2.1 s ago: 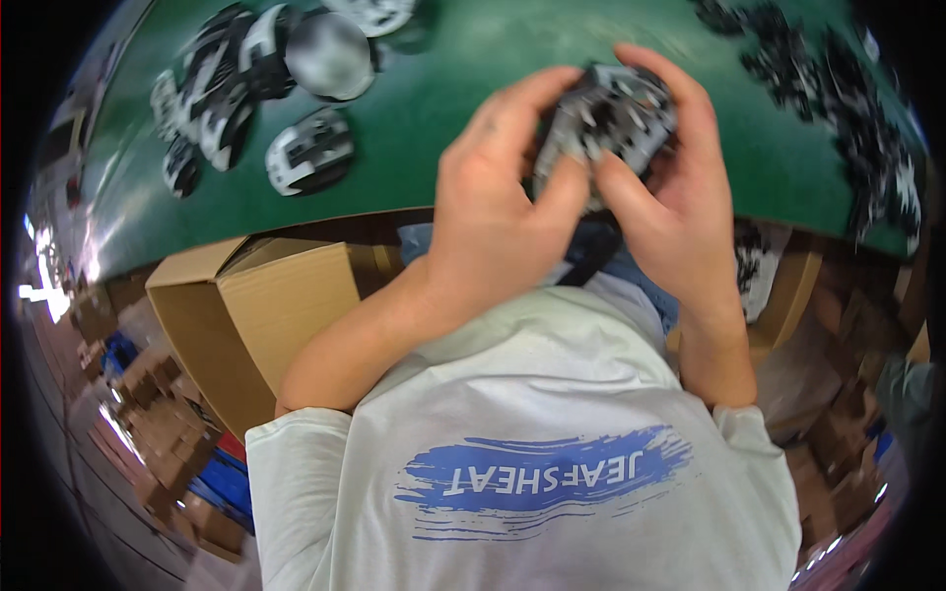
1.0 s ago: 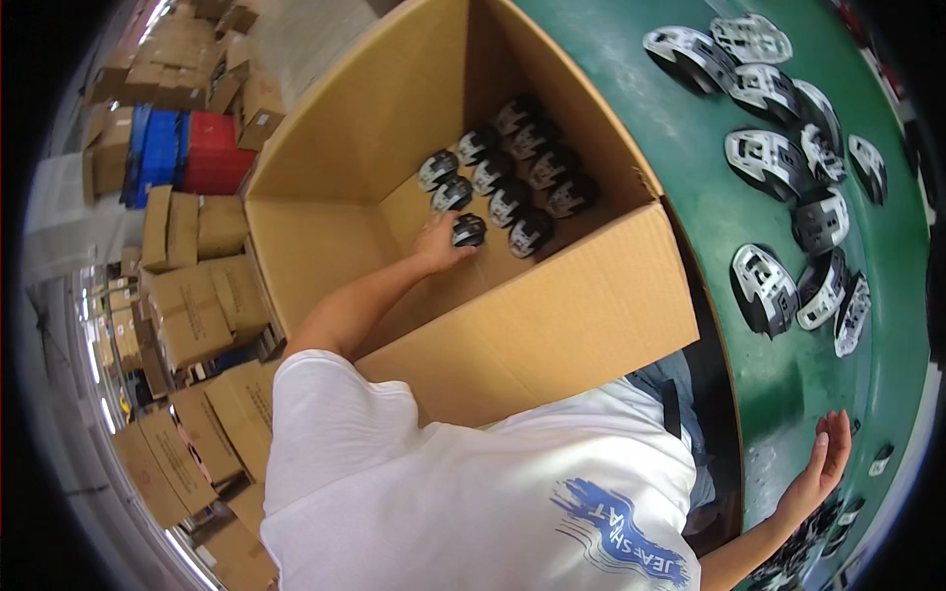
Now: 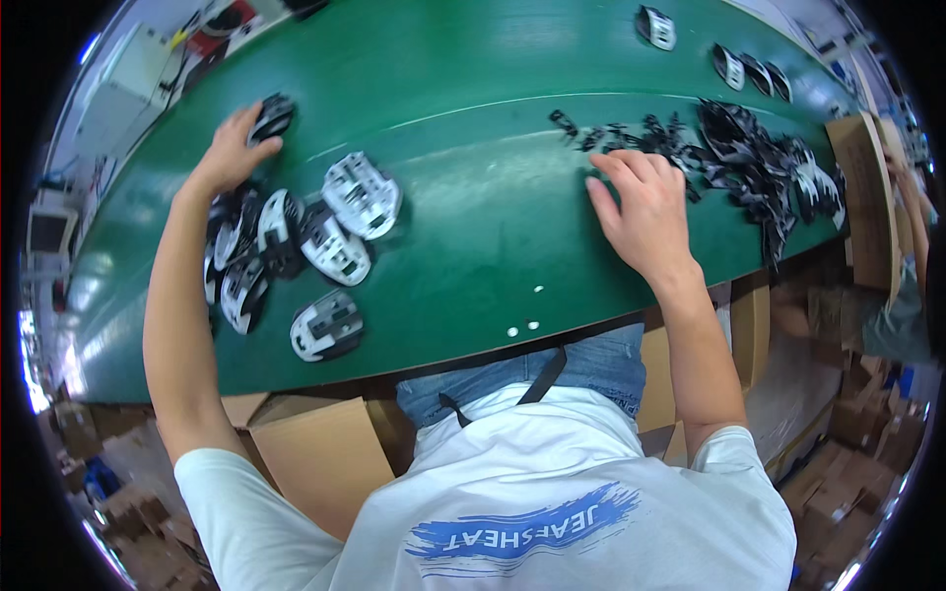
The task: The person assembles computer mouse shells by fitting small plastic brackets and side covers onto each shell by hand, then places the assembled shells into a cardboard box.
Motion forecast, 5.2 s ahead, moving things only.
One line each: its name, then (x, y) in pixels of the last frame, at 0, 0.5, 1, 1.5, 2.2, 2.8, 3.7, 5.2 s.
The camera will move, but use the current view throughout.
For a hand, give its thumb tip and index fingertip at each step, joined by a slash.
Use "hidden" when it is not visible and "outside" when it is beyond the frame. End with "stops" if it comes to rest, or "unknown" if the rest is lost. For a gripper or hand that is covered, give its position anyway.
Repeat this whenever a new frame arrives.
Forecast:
black and white mouse shell: (270, 118) (280, 132) (515, 223) (486, 246) (488, 201) (487, 219) (556, 246) (558, 274)
small black plastic bracket: (563, 126) (539, 145) (554, 240) hidden hidden hidden (558, 248) (569, 273)
left hand: (266, 136)/(255, 101) (232, 155)/(268, 118) (458, 201)/(517, 188) (445, 240)/(487, 215) (492, 233)/(486, 190) (499, 248)/(490, 201) (558, 273)/(560, 217) (564, 298)/(558, 244)
right hand: (597, 181)/(601, 159) (555, 152)/(548, 137) (563, 235)/(555, 210) (541, 253)/(554, 245) (537, 248)/(542, 233) (544, 242)/(556, 220) (581, 245)/(583, 220) (593, 263)/(589, 247)

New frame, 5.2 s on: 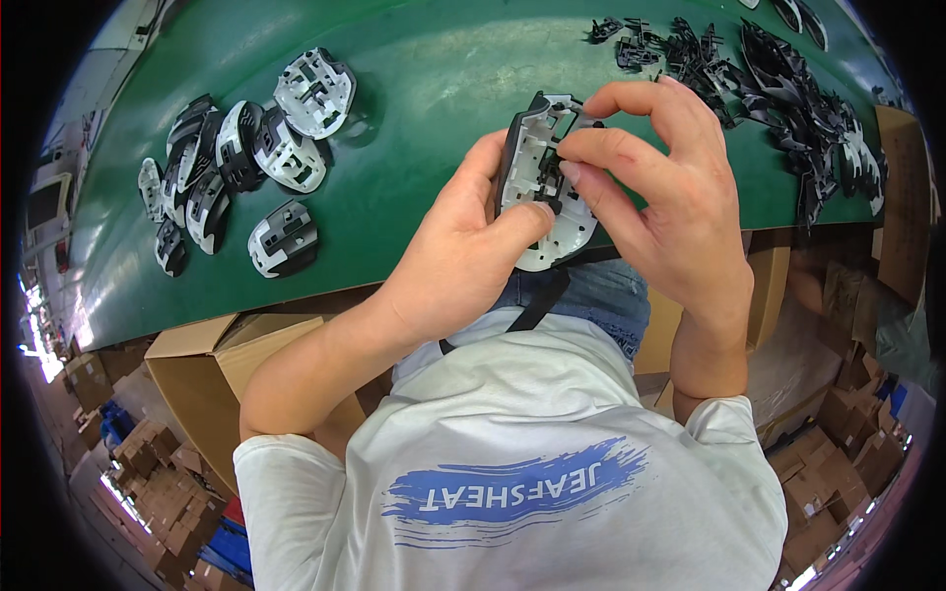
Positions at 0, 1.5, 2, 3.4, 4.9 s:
black and white mouse shell: (544, 180) (528, 197) (526, 210) (352, 375) hidden
small black plastic bracket: (550, 177) (529, 193) (522, 200) hidden hidden
left hand: (544, 210)/(546, 143) (510, 215)/(515, 155) (514, 233)/(506, 142) (369, 377)/(340, 378) outside
right hand: (587, 170)/(581, 146) (546, 214)/(552, 120) (539, 237)/(520, 111) (617, 37)/(605, 15) (631, 42)/(642, 21)

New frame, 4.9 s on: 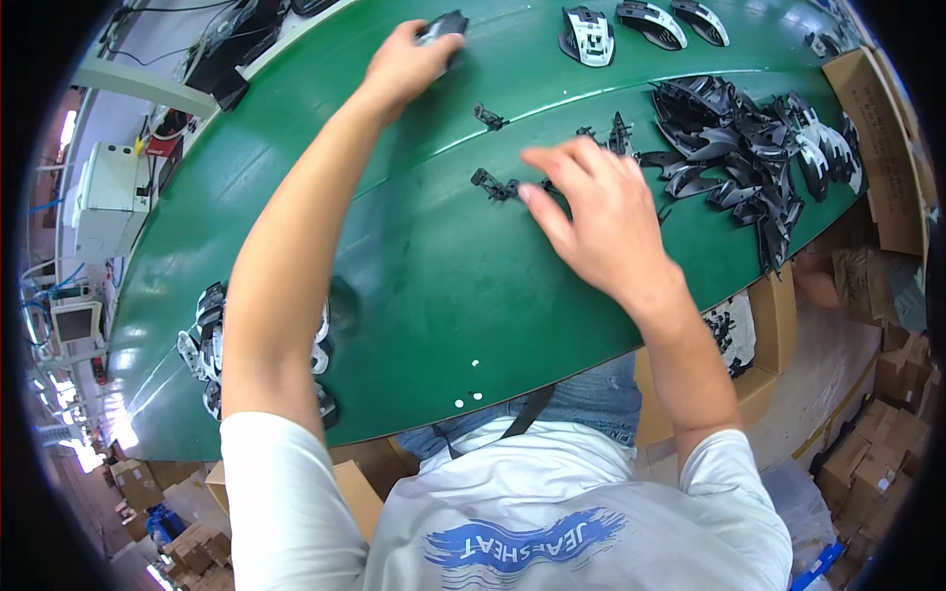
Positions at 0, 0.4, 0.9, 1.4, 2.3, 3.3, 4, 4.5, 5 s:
black and white mouse shell: (443, 31) (342, 258) (411, 319) (437, 340) (442, 338) (455, 343) (459, 352) (464, 349) (471, 358)
small black plastic bracket: (489, 117) (469, 125) (427, 344) (422, 364) (428, 366) (444, 368) (439, 381) (442, 385) (449, 393)
left hand: (461, 39)/(420, 29) (275, 265)/(340, 209) (342, 336)/(399, 269) (367, 349)/(432, 298) (379, 337)/(438, 298) (389, 348)/(451, 301) (461, 379)/(471, 325) (464, 387)/(467, 322) (470, 397)/(472, 325)
right hand: (533, 191)/(538, 163) (477, 123)/(484, 110) (461, 328)/(431, 276) (467, 342)/(433, 340) (464, 367)/(456, 340) (479, 362)/(470, 338) (497, 351)/(467, 349) (488, 358)/(468, 358) (488, 361)/(475, 361)

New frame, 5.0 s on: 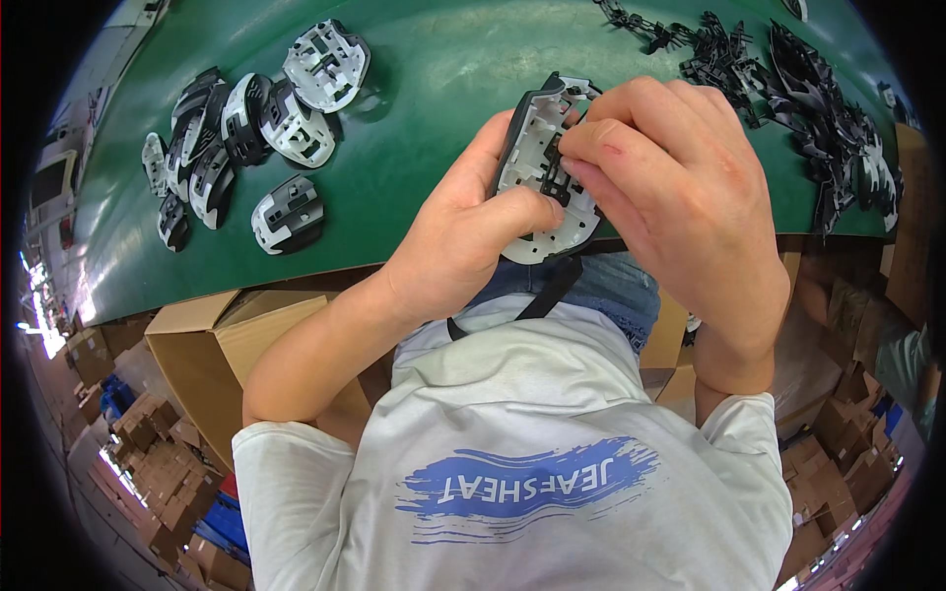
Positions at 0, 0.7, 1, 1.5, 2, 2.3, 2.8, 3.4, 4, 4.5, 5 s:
black and white mouse shell: (547, 168) (547, 169) (532, 165) (541, 154) (547, 139) (503, 187) (199, 380) (342, 372) (314, 390) hidden hidden
small black plastic bracket: (556, 171) (547, 159) (531, 159) (538, 150) (540, 135) hidden hidden hidden hidden hidden hidden
left hand: (553, 206)/(567, 124) (542, 202)/(555, 123) (522, 194)/(525, 110) (512, 179)/(506, 110) (516, 168)/(506, 95) (465, 190)/(461, 127) (176, 416)/(189, 345) (353, 376)/(326, 373) (327, 382)/(301, 384) (137, 292)/(118, 284) (195, 121)/(182, 79)
right hand: (591, 164)/(591, 148) (589, 179)/(589, 116) (560, 203)/(578, 105) (549, 183)/(585, 87) (557, 166)/(579, 63) (521, 201)/(514, 79) (335, 284)/(303, 152) (611, 11)/outside (632, 57)/(625, 31) (618, 102)/(609, 75) (635, 149)/(633, 118)

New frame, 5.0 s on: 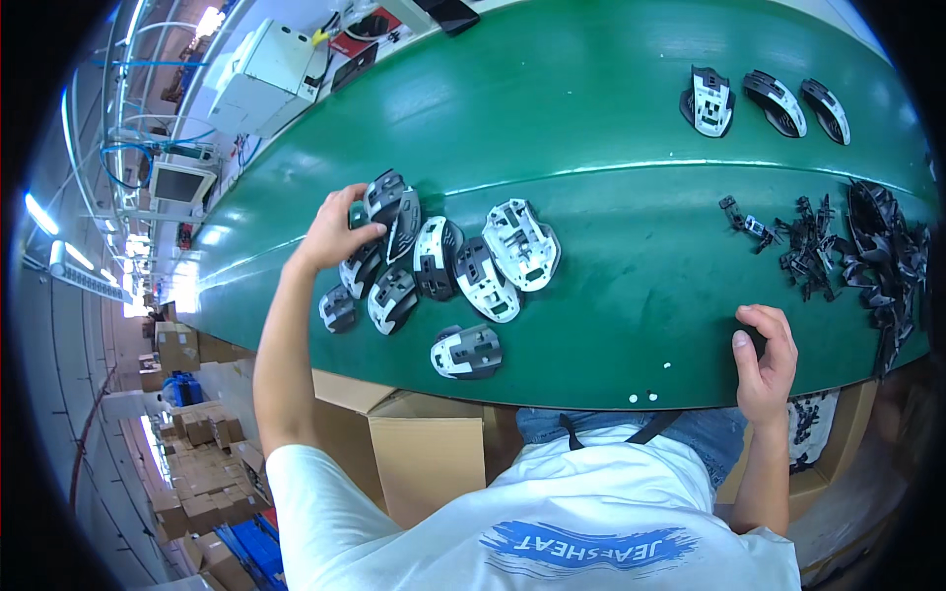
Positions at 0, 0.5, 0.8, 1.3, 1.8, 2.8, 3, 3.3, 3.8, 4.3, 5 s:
black and white mouse shell: (384, 197) (288, 267) (584, 451) (642, 574) (652, 335) (658, 351) (655, 351) (662, 351) (663, 345) (670, 345) (667, 354)
small black plastic bracket: (746, 223) (746, 223) (746, 223) (732, 229) (692, 348) (660, 351) (661, 349) (666, 348) (662, 351) (670, 351) (669, 355)
left hand: (375, 229)/(363, 183) (322, 285)/(269, 261) (524, 502)/(591, 404) outside/(674, 526) (604, 321)/(650, 279) (654, 373)/(666, 315) (654, 370)/(654, 306) (663, 373)/(662, 304) (665, 368)/(656, 297) (674, 371)/(658, 300) (659, 368)/(662, 317)
right hand: (739, 337)/(741, 313) (746, 326)/(746, 302) (774, 292)/(776, 272) (739, 233)/(741, 219) (699, 355)/(702, 326) (677, 351)/(688, 335) (677, 354)/(689, 341) (687, 348)/(698, 335) (680, 360)/(683, 354) (681, 347)/(687, 342) (690, 359)/(685, 337)

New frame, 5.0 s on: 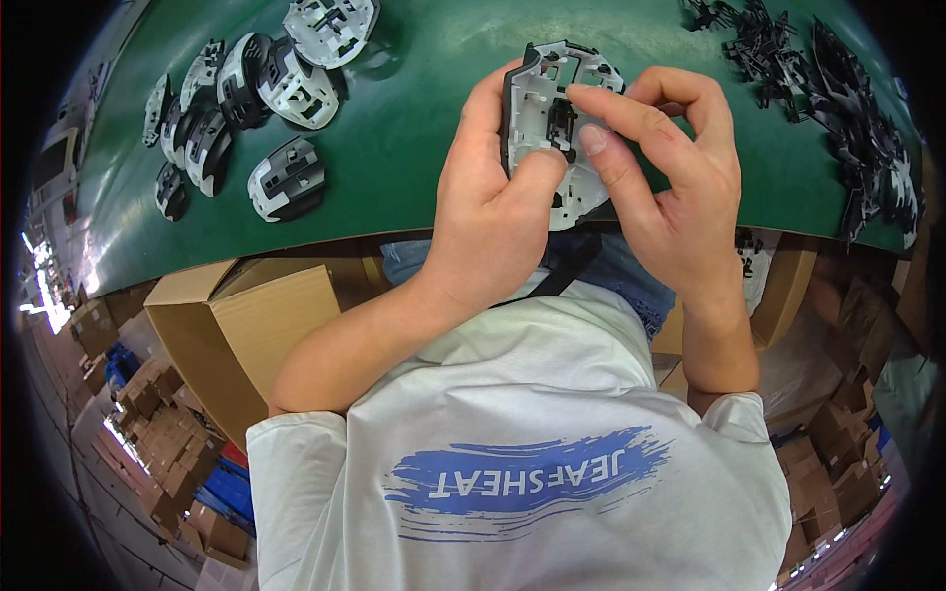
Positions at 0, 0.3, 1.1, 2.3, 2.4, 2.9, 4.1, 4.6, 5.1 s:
black and white mouse shell: (559, 133) (569, 140) (551, 155) (551, 160) (546, 162) (574, 166) (544, 214) (520, 220) (513, 205)
small black plastic bracket: (560, 126) (566, 137) (556, 149) (553, 156) (547, 157) (575, 163) (547, 206) (530, 220) (519, 202)
left hand: (548, 152)/(545, 79) (551, 164)/(550, 80) (538, 178)/(543, 101) (532, 184)/(530, 110) (536, 179)/(534, 105) (529, 189)/(520, 106) (518, 210)/(535, 112) (505, 214)/(502, 110) (506, 205)/(487, 114)
right hand: (597, 137)/(584, 94) (595, 134)/(597, 103) (582, 178)/(591, 91) (564, 182)/(571, 73) (558, 182)/(558, 75) unknown

